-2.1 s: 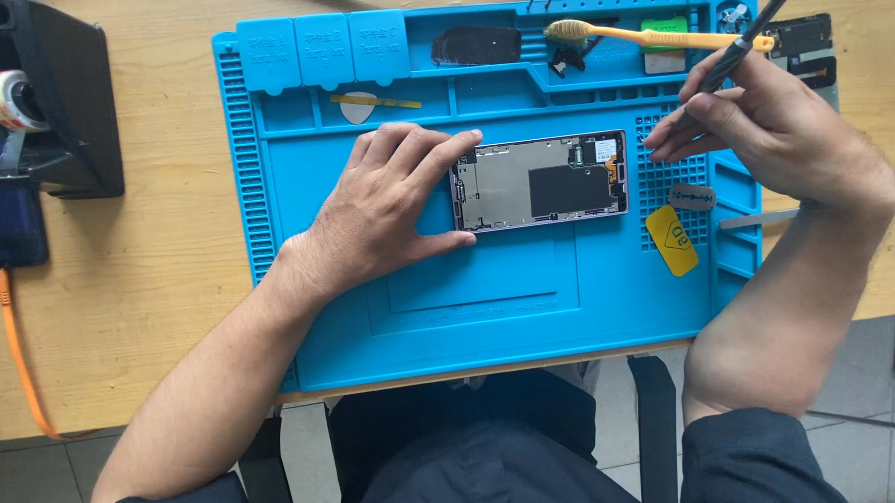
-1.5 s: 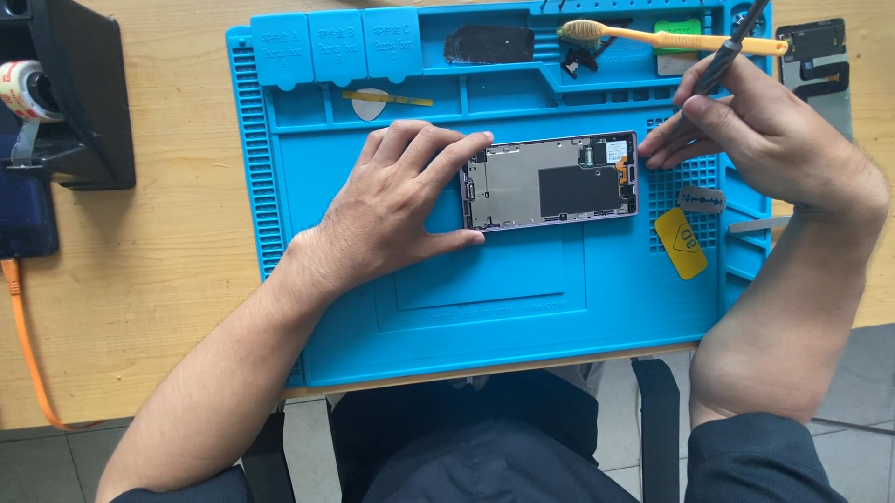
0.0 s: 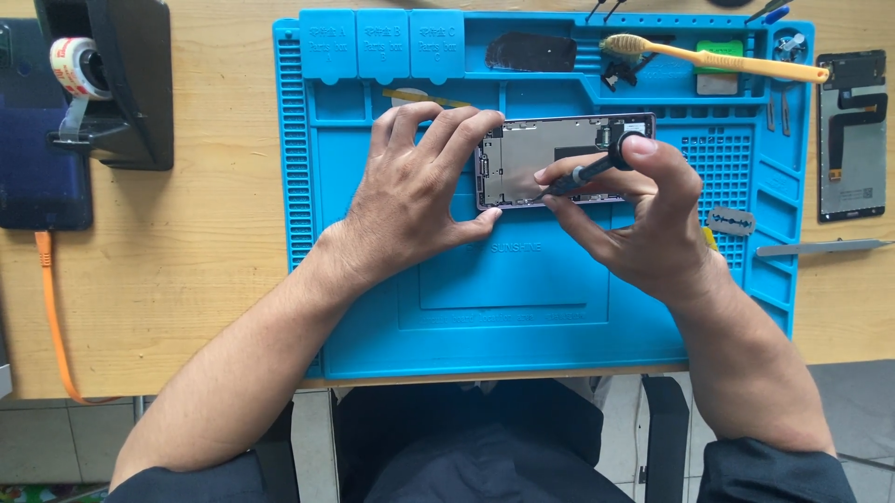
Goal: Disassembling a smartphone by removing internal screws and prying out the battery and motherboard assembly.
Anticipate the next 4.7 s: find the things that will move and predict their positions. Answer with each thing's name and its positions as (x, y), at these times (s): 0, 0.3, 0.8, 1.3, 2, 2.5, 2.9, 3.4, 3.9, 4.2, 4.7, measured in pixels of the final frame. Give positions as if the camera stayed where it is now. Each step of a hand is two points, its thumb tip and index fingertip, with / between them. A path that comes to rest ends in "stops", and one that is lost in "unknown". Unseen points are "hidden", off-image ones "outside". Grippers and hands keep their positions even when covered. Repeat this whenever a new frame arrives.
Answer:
black precision screwdriver: (582, 175) (572, 177) (562, 191) (572, 178) (574, 168) (572, 165) (577, 155) (760, 79) (588, 169) (589, 166) (571, 189)
left hand: (500, 214)/(498, 119) (499, 215)/(498, 119) (501, 215)/(497, 118) (500, 216)/(496, 118) (499, 214)/(497, 119) (500, 214)/(497, 120) (500, 214)/(499, 121) (503, 207)/(524, 154) (497, 200)/(523, 176) stops
right hand: (553, 207)/(614, 157) (547, 207)/(604, 158) (546, 218)/(578, 185) (562, 204)/(593, 164) (565, 192)/(604, 148) (562, 194)/(609, 140) (551, 195)/(610, 122) (707, 111)/(732, 71) (557, 201)/(617, 126) (558, 202)/(625, 118) (548, 214)/(602, 181)

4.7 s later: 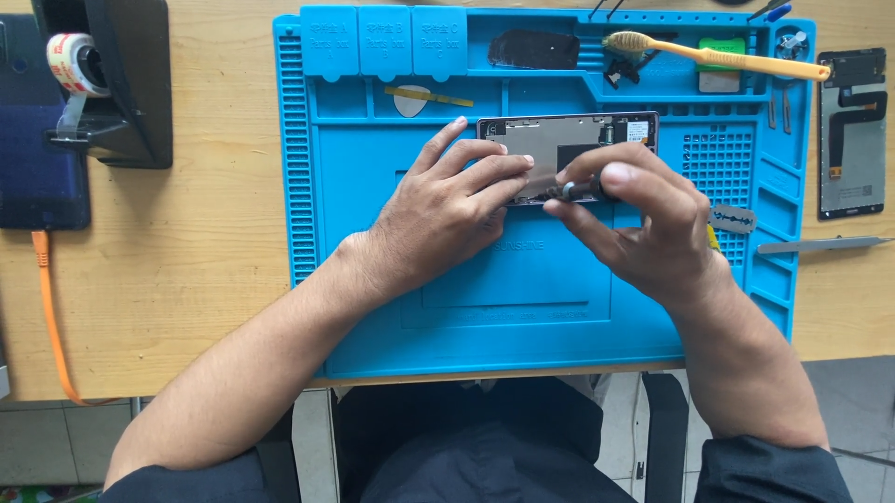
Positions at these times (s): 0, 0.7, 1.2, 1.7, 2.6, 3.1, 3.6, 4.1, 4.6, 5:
black precision screwdriver: (576, 189) (577, 177) (594, 168) (584, 169) (597, 163) (606, 187) (598, 180) (603, 173) (612, 159) (779, 108)
right hand: (552, 214)/(609, 181) (557, 203)/(605, 156) (572, 194)/(656, 126) (562, 197)/(626, 141) (575, 189)/(634, 131) (588, 208)/(642, 171) (578, 205)/(631, 165) (583, 198)/(642, 148) (580, 190)/(652, 130) (723, 120)/(762, 87)

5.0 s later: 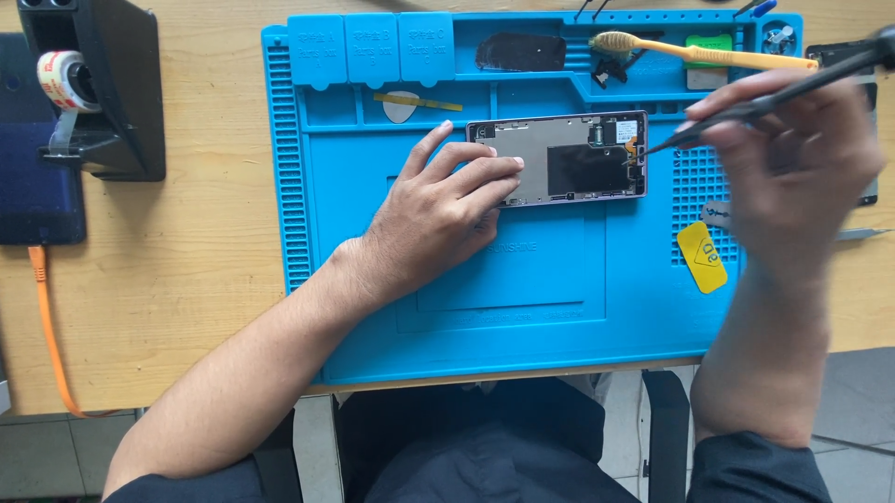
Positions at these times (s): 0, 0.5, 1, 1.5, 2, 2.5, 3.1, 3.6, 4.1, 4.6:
black precision screwdriver: (762, 105) (797, 101) (799, 91) (741, 124) (597, 186) (580, 190) (588, 191) (801, 98) (792, 90) (772, 104)
right hand: (707, 118)/(745, 85) (760, 128)/(762, 106) (758, 123)/(760, 110) (683, 136)/(850, 44) (566, 210)/(644, 170) (551, 216)/(622, 171) (557, 214)/(635, 179) (738, 132)/(768, 93) (740, 130)/(742, 111) (705, 127)/(706, 103)

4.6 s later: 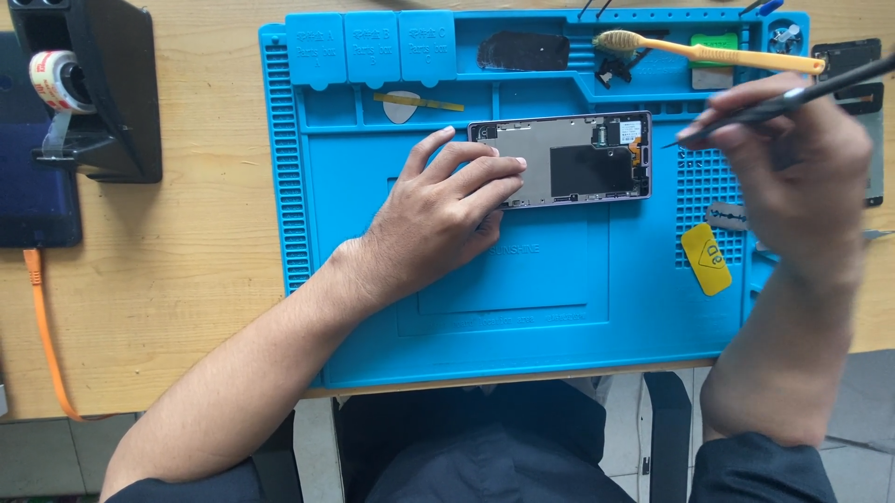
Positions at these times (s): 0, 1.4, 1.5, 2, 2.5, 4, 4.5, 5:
black precision screwdriver: (780, 103) (662, 148) (661, 148) (664, 203) (677, 182) (683, 165) (686, 154) (780, 149)
right hand: (711, 127)/(713, 103) (614, 180)/(701, 123) (615, 180)/(698, 123) (623, 208)/(708, 217) (632, 212)/(740, 176) (640, 187)/(757, 145) (655, 169)/(775, 120) (733, 161)/(764, 135)

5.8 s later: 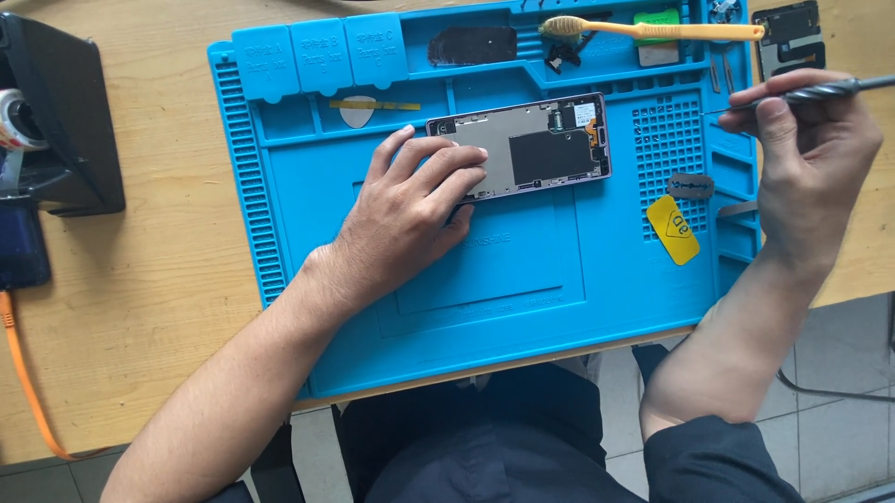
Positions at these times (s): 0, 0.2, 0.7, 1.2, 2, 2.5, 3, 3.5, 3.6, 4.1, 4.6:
black precision screwdriver: (828, 91) (795, 85) (782, 81) (739, 97) (668, 135) (664, 151) (663, 145) (663, 140) stops
right hand: (759, 91)/(762, 80) (748, 97)/(744, 93) (734, 96)/(726, 96) (688, 109)/(832, 45) (612, 152)/(717, 118) (631, 160)/(720, 140) (647, 150)/(721, 128) (666, 143)/(726, 120) (630, 161)/(733, 111) stops

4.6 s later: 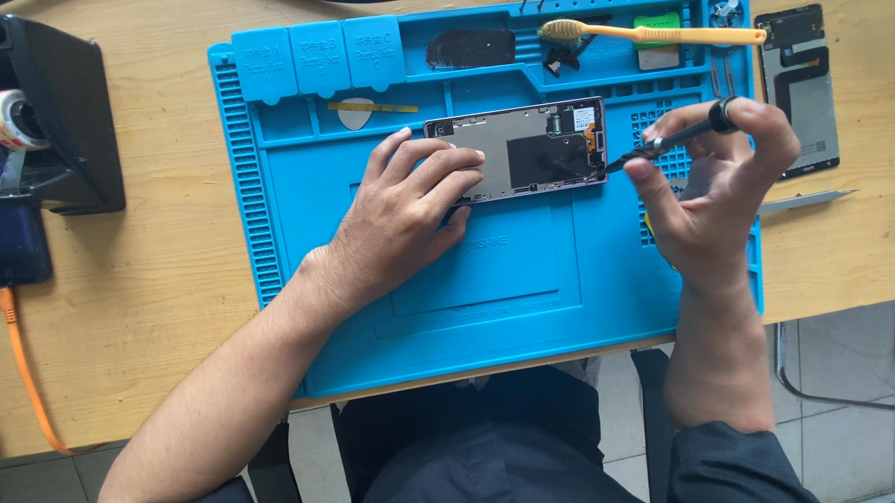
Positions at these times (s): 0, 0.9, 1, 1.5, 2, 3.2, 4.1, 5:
black precision screwdriver: (660, 145) (785, 94) (802, 92) (809, 84) (848, 89) (507, 47) stops
opened smartphone body: (516, 151) (516, 151) (515, 149) (516, 151) (515, 153) (522, 167) (556, 135) (532, 151)
left hand: (465, 203)/(479, 173) (465, 201)/(479, 170) (466, 201)/(478, 170) (465, 203)/(479, 170) (465, 204)/(479, 172) (486, 227)/(422, 99) (540, 232)/(509, 186) (528, 224)/(545, 215)
right hand: (628, 160)/(726, 119) (727, 108)/(757, 80) (755, 99)/(779, 87) (769, 93)/(769, 90) (822, 92)/(818, 80) outside (601, 75)/(554, 8) (571, 106)/(529, 41)

